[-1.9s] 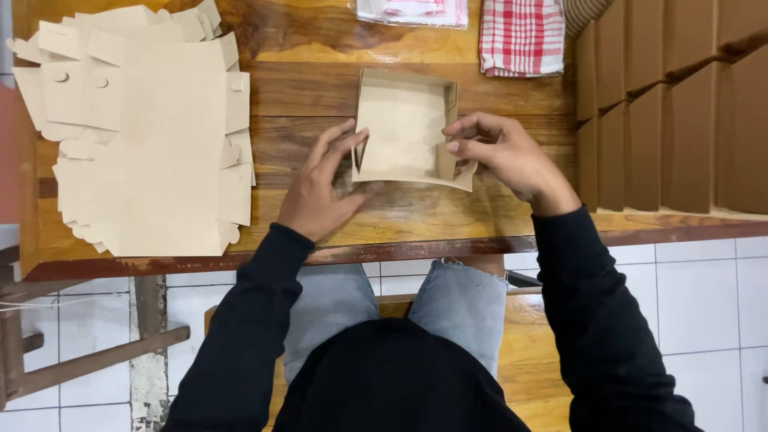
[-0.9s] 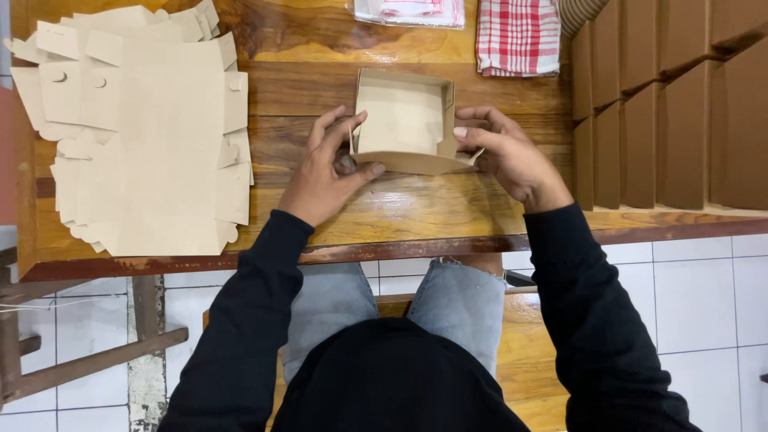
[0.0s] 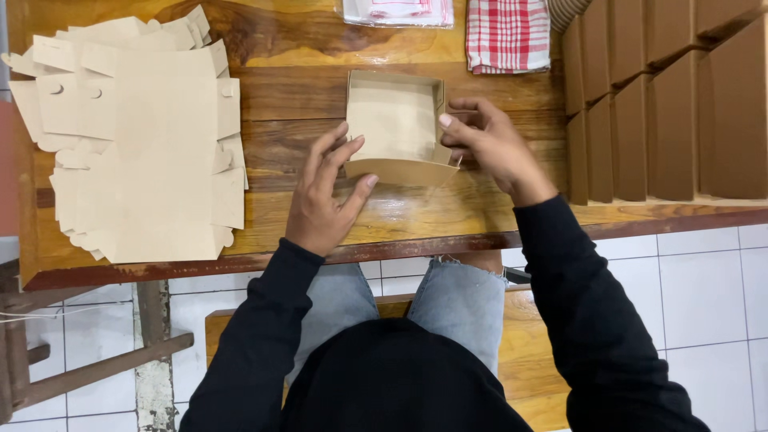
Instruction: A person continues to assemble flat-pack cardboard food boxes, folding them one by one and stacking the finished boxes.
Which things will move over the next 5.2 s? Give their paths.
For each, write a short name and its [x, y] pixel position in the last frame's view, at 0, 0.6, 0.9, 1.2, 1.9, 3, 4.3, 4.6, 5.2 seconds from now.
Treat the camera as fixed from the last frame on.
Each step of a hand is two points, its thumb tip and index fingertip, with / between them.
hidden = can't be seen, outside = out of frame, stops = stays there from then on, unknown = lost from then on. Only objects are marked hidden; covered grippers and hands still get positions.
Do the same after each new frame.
brown cardboard food box: [396, 130] [395, 151] [395, 157] [395, 155] [401, 161] [401, 166] [397, 177] [395, 176] [391, 174]
left hand: [372, 178]/[362, 140] [377, 228]/[361, 196] [423, 250]/[424, 230] [439, 253]/[407, 201] [416, 235]/[362, 176] [333, 209]/[314, 167] [360, 182]/[325, 120] [361, 182]/[323, 120] [363, 181]/[318, 120]
right hand: [441, 121]/[453, 103] [437, 132]/[450, 107] [426, 121]/[448, 103] [439, 122]/[445, 97] [442, 132]/[456, 93] [445, 132]/[461, 93] [434, 131]/[445, 114] [454, 179]/[468, 162] [421, 213]/[433, 192]

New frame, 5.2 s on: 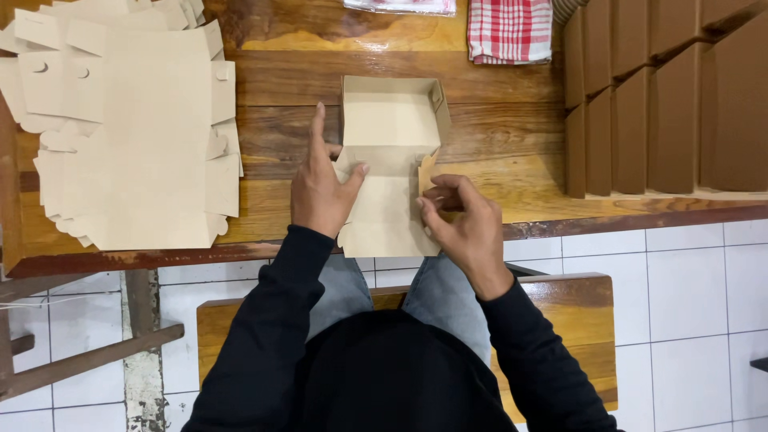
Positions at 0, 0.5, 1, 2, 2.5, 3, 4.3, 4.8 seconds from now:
left hand: [361, 170]/[316, 106] [360, 170]/[316, 108] [359, 170]/[310, 110] [358, 196]/[318, 145] [363, 189]/[341, 159] [358, 182]/[343, 157] [430, 212]/[417, 167] [419, 208]/[406, 164]
right hand: [419, 203]/[432, 183] [405, 209]/[417, 191] [450, 142]/[469, 113] [445, 177]/[460, 139] [449, 178]/[459, 141] [442, 185]/[458, 141] [444, 184]/[459, 142] [438, 187]/[458, 141]

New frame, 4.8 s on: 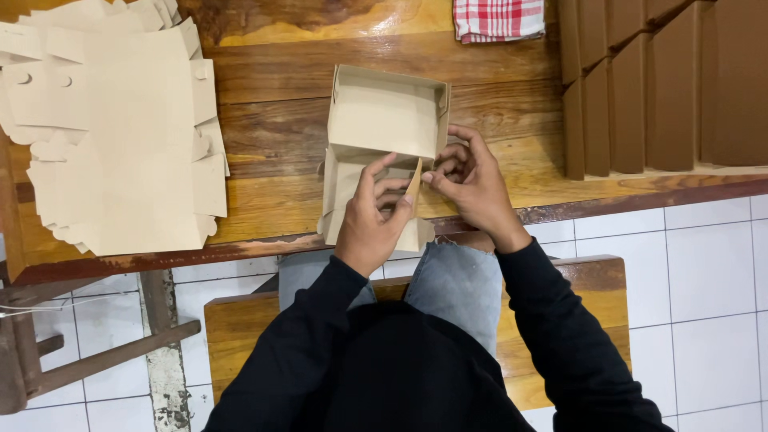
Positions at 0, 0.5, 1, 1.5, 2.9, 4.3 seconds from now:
brown cardboard food box: [382, 152] [383, 154] [381, 155] [379, 154] [384, 157] [367, 159]
left hand: [405, 200]/[390, 154] [408, 198]/[417, 172] [419, 202]/[423, 175] [421, 202]/[425, 176] [307, 175]/[280, 135] [327, 188]/[295, 129]
right hand: [427, 177]/[446, 127] [428, 177]/[443, 134] [430, 179]/[444, 138] [426, 181]/[439, 139] [428, 178]/[445, 139] [346, 206]/[343, 176]

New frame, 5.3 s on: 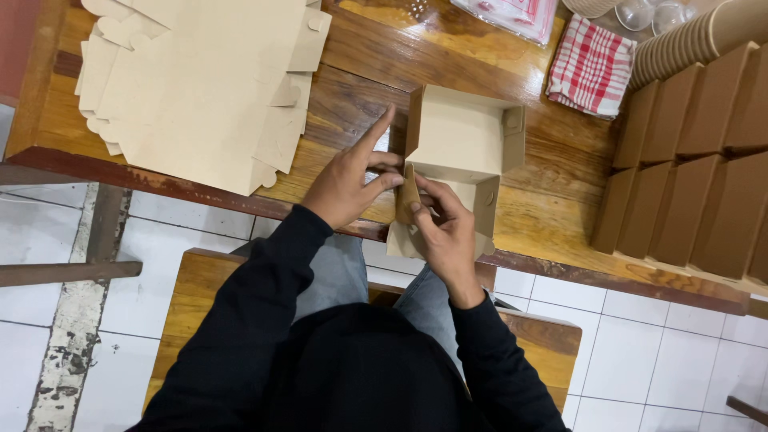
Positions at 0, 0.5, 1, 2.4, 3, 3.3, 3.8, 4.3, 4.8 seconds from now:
brown cardboard food box: [455, 172] [454, 172] [457, 175] [469, 142] [466, 140] [466, 139] [469, 138] [471, 132] [478, 127]
left hand: [401, 176]/[394, 105] [423, 190]/[395, 112] [421, 189]/[396, 113] [425, 136]/[404, 60] [472, 229]/[479, 216] [462, 248]/[472, 243] [482, 228]/[488, 229] [500, 209]/[504, 188] [513, 191]/[509, 142]
right hand: [415, 204]/[418, 177] [406, 198]/[402, 180] [477, 192]/[494, 216] [498, 172]/[509, 175] [497, 182]/[500, 175] [496, 183]/[496, 177] [495, 181]/[493, 185] [504, 192]/[494, 179] [495, 192]/[495, 186]

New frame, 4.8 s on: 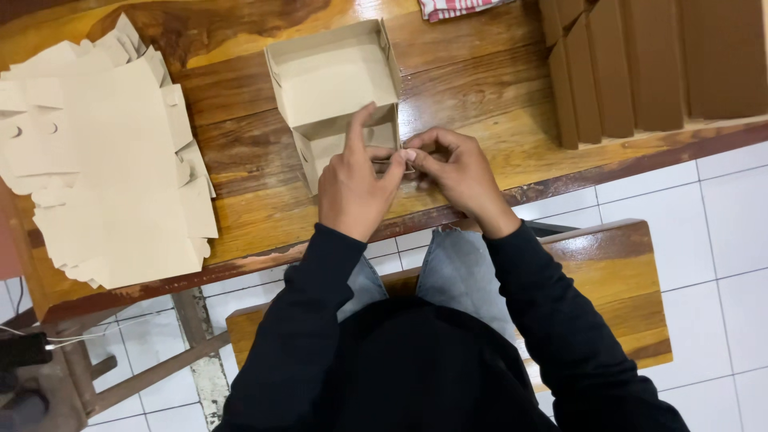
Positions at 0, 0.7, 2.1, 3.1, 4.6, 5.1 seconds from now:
brown cardboard food box: [341, 108] [342, 106] [340, 104] [334, 121] [323, 108] [331, 104]
left hand: [402, 152]/[372, 106] [389, 143]/[320, 77] [404, 141]/[343, 87] [318, 193]/[279, 176] [315, 199]/[301, 161] [320, 198]/[316, 176]
right hand: [405, 154]/[408, 147] [400, 155]/[403, 152] [404, 166]/[406, 143] [391, 173]/[400, 146] [316, 162]/[314, 133] [322, 159]/[327, 129]

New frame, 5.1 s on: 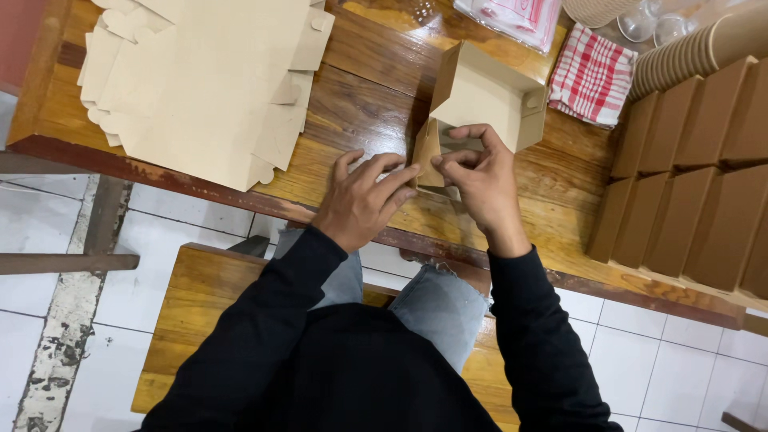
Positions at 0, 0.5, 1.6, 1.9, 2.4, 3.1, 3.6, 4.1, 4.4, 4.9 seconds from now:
brown cardboard food box: [476, 122] [475, 126] [476, 129] [476, 129] [479, 132] [486, 140] [483, 141] [487, 138] [476, 137] [472, 141]
left hand: [412, 192]/[416, 170] [412, 194]/[418, 173] [408, 197]/[416, 175] [414, 200]/[414, 175] [427, 191]/[411, 171] [424, 186]/[404, 131] [420, 166]/[428, 90] [417, 141]/[437, 63] [471, 151]/[413, 44] [455, 82]/[450, 47]
right hand: [435, 160]/[451, 138] [432, 161]/[447, 136] [427, 167]/[449, 143] [434, 166]/[442, 150] [426, 166]/[434, 152] [519, 162]/[519, 185] [496, 195]/[503, 207] [497, 176]/[518, 213] [502, 181]/[511, 211] [560, 143]/[545, 163]

